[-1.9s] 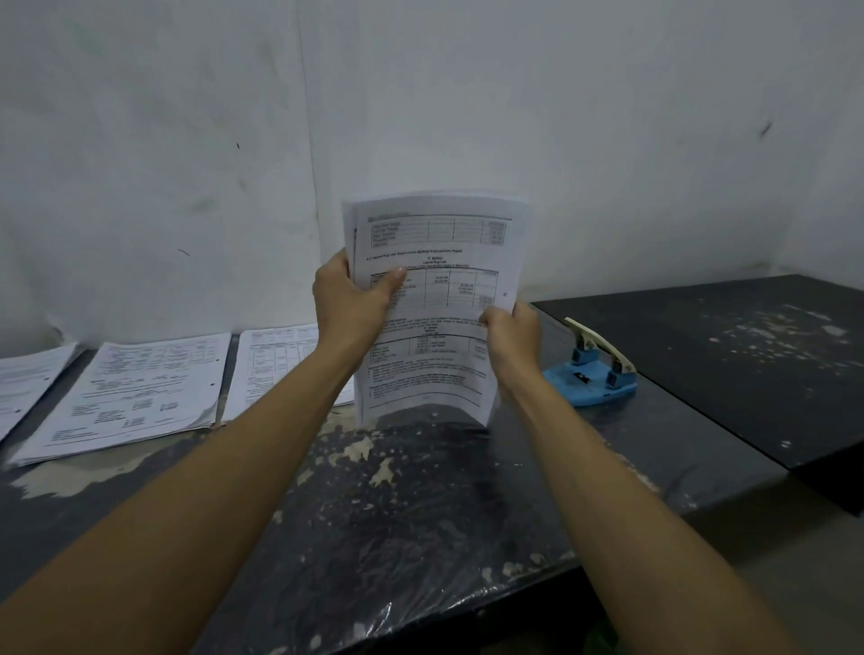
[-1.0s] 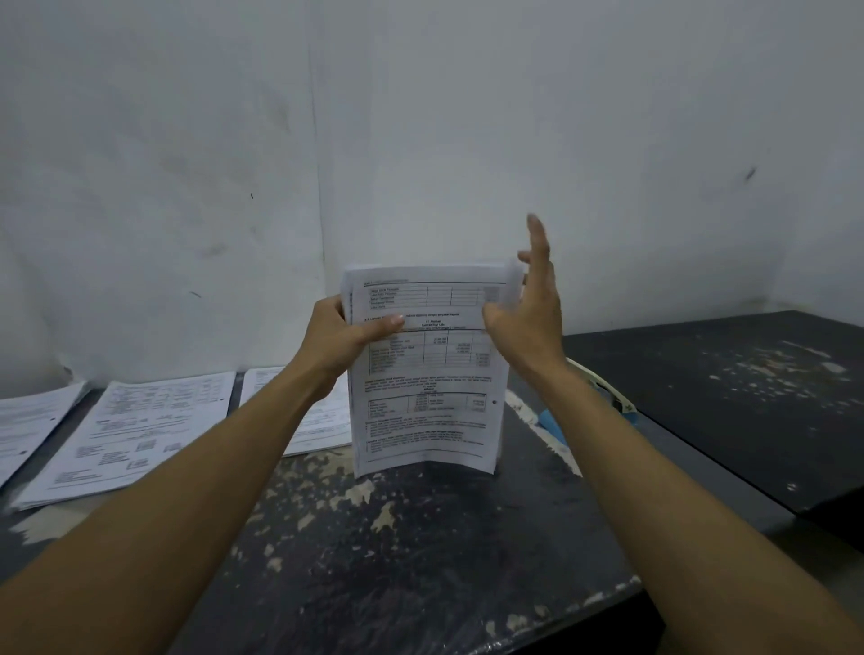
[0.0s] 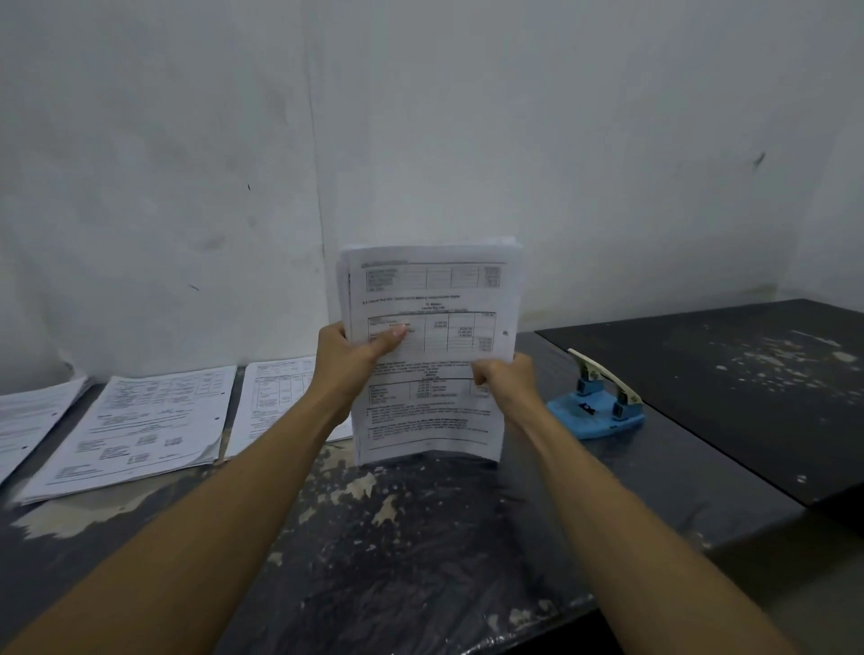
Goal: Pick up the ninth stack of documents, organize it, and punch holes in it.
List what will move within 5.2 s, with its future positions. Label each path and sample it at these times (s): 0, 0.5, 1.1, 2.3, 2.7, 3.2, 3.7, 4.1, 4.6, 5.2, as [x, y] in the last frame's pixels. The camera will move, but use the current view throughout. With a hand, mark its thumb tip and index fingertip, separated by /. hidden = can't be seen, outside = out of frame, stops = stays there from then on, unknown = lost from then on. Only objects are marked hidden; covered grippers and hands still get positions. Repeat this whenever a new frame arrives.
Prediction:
stack of printed documents: [429, 354] [404, 347] [309, 366] [311, 402] [313, 387] [303, 339] [301, 332] [321, 316] [305, 319] [300, 319]
left hand: [406, 328]/[394, 323] [376, 332]/[364, 327] [257, 364]/[257, 351] [262, 393]/[257, 392] [262, 388]/[256, 390] [240, 353]/[219, 340] [244, 342]/[232, 331] [265, 327]/[259, 321] [246, 309]/[242, 306] [247, 304]/[237, 299]
right hand: [478, 381]/[470, 365] [456, 364]/[451, 354] [355, 357]/[353, 348] [341, 390]/[344, 383] [339, 383]/[340, 368] [333, 355]/[338, 328] [335, 350]/[341, 325] [352, 328]/[360, 311] [348, 305]/[355, 300] [349, 307]/[350, 309]

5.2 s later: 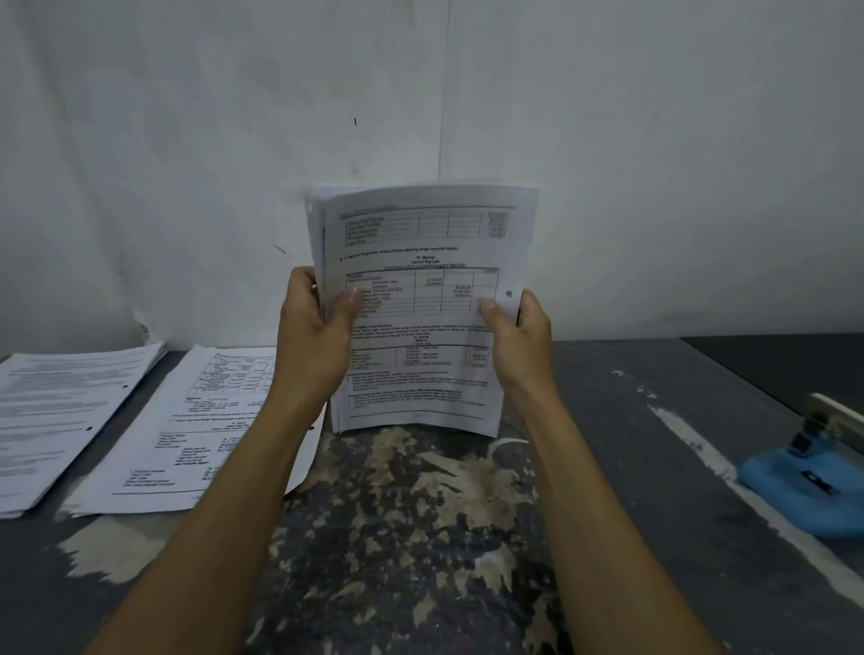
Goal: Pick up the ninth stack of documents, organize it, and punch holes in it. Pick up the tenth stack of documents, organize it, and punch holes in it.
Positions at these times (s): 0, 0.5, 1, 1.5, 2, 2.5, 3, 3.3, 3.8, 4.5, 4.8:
stack of printed documents: [420, 311] [432, 316] [421, 287] [392, 324] [269, 383] [238, 427] [238, 422] [238, 422] [231, 390] [309, 333] [331, 392]
left hand: [354, 284]/[341, 276] [362, 293]/[358, 278] [350, 280]/[341, 264] [314, 286]/[318, 279] [196, 337]/[201, 342] [186, 400]/[173, 401] [186, 401]/[167, 392] [189, 401]/[166, 373] [180, 362]/[169, 348] [223, 321]/[211, 287] [230, 347]/[230, 307]
right hand: [487, 299]/[485, 301] [490, 315]/[489, 301] [494, 281]/[484, 272] [464, 298]/[450, 296] [327, 342]/[330, 344] [284, 397]/[301, 386] [290, 394]/[295, 386] [278, 397]/[291, 379] [289, 386]/[327, 344] [394, 341]/[406, 307] [411, 376]/[415, 350]

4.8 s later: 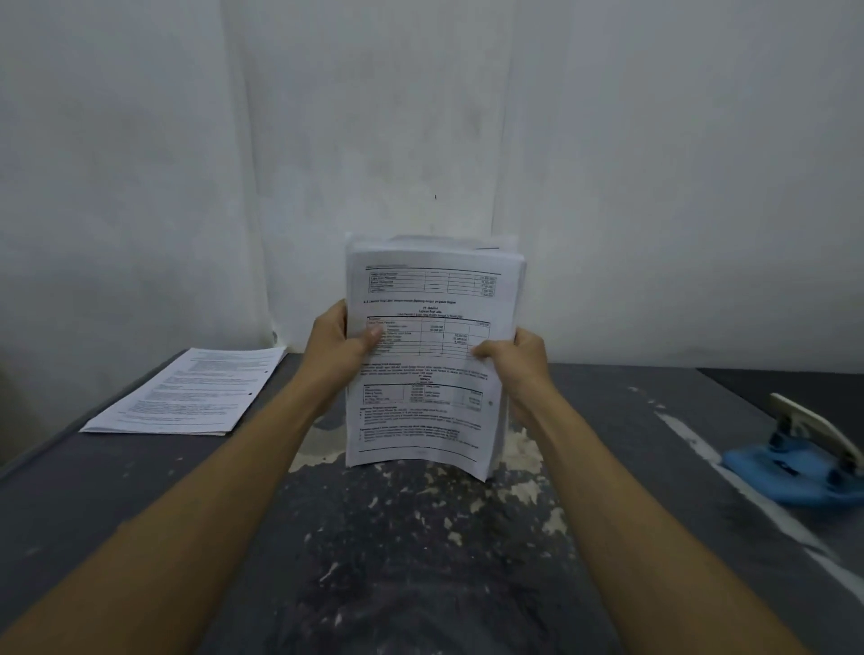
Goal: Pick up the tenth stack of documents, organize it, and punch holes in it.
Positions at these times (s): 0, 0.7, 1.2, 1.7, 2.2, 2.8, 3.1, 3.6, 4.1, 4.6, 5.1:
stack of printed documents: [429, 357] [422, 364] [418, 364] [415, 364] [414, 364] [418, 354] [419, 358] [414, 357] [410, 363] [416, 365] [399, 360]
left hand: [380, 325]/[378, 305] [378, 320]/[369, 307] [376, 337]/[364, 320] [384, 343]/[375, 325] [387, 346]/[381, 330] [385, 352]/[378, 334] [385, 352]/[380, 335] [387, 328]/[377, 311] [384, 296]/[376, 281] [385, 335]/[378, 323] [360, 322]/[349, 314]
right hand: [476, 350]/[478, 336] [471, 372]/[475, 359] [462, 378]/[473, 356] [456, 375]/[462, 353] [457, 382]/[451, 367] [466, 382]/[457, 366] [470, 397]/[495, 374] [473, 345]/[489, 321] [461, 298]/[460, 228] [472, 376]/[470, 354] [455, 357]/[451, 348]

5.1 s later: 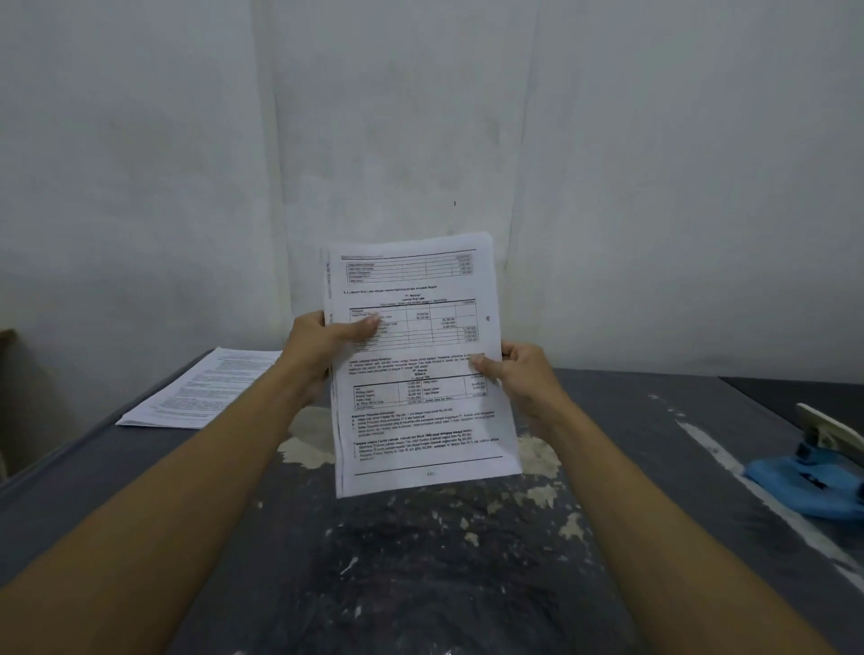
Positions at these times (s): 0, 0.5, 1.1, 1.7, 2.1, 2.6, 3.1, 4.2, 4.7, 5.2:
stack of printed documents: [419, 362] [322, 351] [231, 363] [230, 390] [230, 391] [227, 390] [224, 388] [276, 300] [410, 301] [473, 354]
left hand: [382, 324]/[371, 316] [269, 344]/[269, 338] [187, 333]/[186, 329] [188, 375]/[185, 373] [186, 379]/[181, 370] [194, 376]/[179, 362] [187, 372]/[173, 360] [238, 300]/[229, 296] [375, 303]/[373, 293] [438, 327]/[432, 315]
right hand: [473, 360]/[470, 351] [374, 347]/[372, 346] [278, 354]/[273, 349] [270, 376]/[276, 380] [265, 378]/[271, 382] [262, 371]/[266, 375] [262, 368]/[266, 368] [327, 316]/[329, 302] [462, 317]/[465, 301] [520, 352]/[528, 339]

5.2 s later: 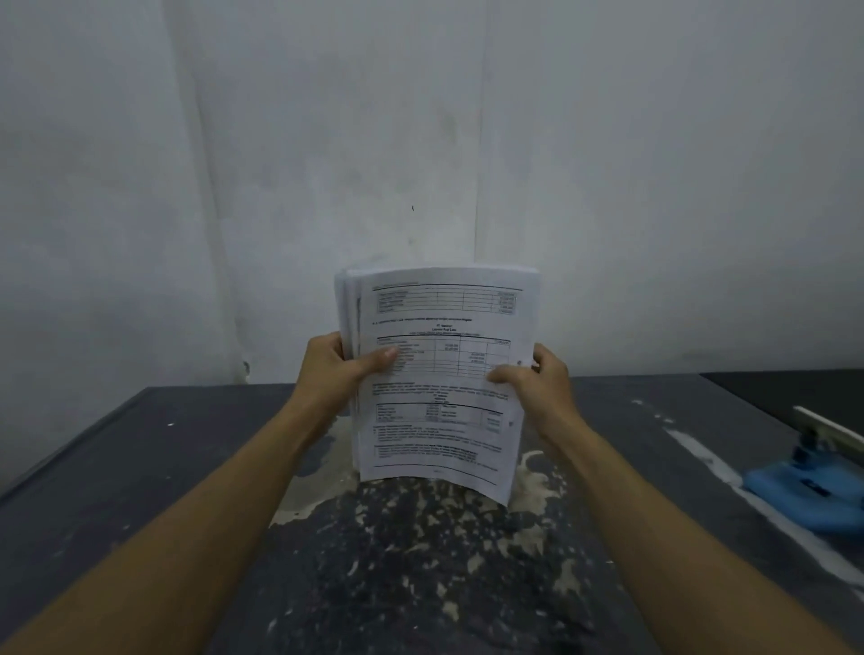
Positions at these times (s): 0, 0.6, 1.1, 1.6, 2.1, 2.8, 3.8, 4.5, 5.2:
stack of printed documents: [440, 381] [445, 383] [439, 384] [437, 385] [436, 387] [432, 376] [517, 386] [663, 437] [701, 546]
left hand: [396, 354]/[389, 339] [405, 352]/[396, 331] [412, 356]/[406, 337] [408, 329]/[403, 313] [407, 328]/[402, 314] [399, 346]/[393, 337] [476, 364]/[467, 354] [613, 409]/[604, 401] [637, 502]/[619, 491]
right hand: [493, 375]/[501, 359] [497, 380]/[502, 360] [489, 376]/[492, 352] [497, 340]/[496, 319] [503, 318]/[520, 245] [491, 369]/[484, 356] [576, 377]/[568, 368] [735, 419]/[730, 414] [776, 555]/[769, 543]

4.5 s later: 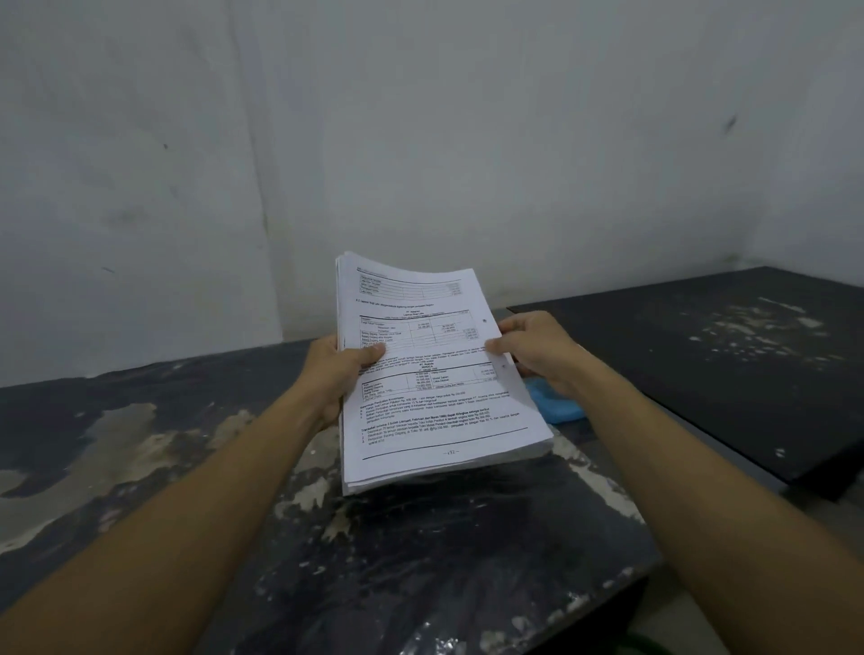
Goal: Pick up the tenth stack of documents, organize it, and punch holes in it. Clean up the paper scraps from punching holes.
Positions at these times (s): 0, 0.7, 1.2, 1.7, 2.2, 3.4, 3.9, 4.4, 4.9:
stack of printed documents: [429, 371] [462, 459] [442, 441] [379, 409] [342, 378] stops
blue hole punch: [553, 401] [553, 401] [553, 401] [553, 401] [553, 401] [553, 401] [566, 387] [540, 359] [470, 357]
left hand: [386, 353]/[382, 346] [415, 434]/[405, 427] [387, 424]/[386, 410] [319, 402]/[317, 400] [290, 380]/[292, 380] [503, 387]/[495, 374] [578, 417]/[539, 381] [542, 385]/[512, 353] [471, 380]/[450, 361]
right hand: [486, 344]/[485, 341] [514, 452]/[514, 443] [504, 435]/[499, 420] [445, 410]/[437, 400] [404, 374]/[399, 372] [593, 392]/[610, 369] [597, 384]/[594, 359] [572, 353]/[570, 337] [496, 349]/[496, 345]

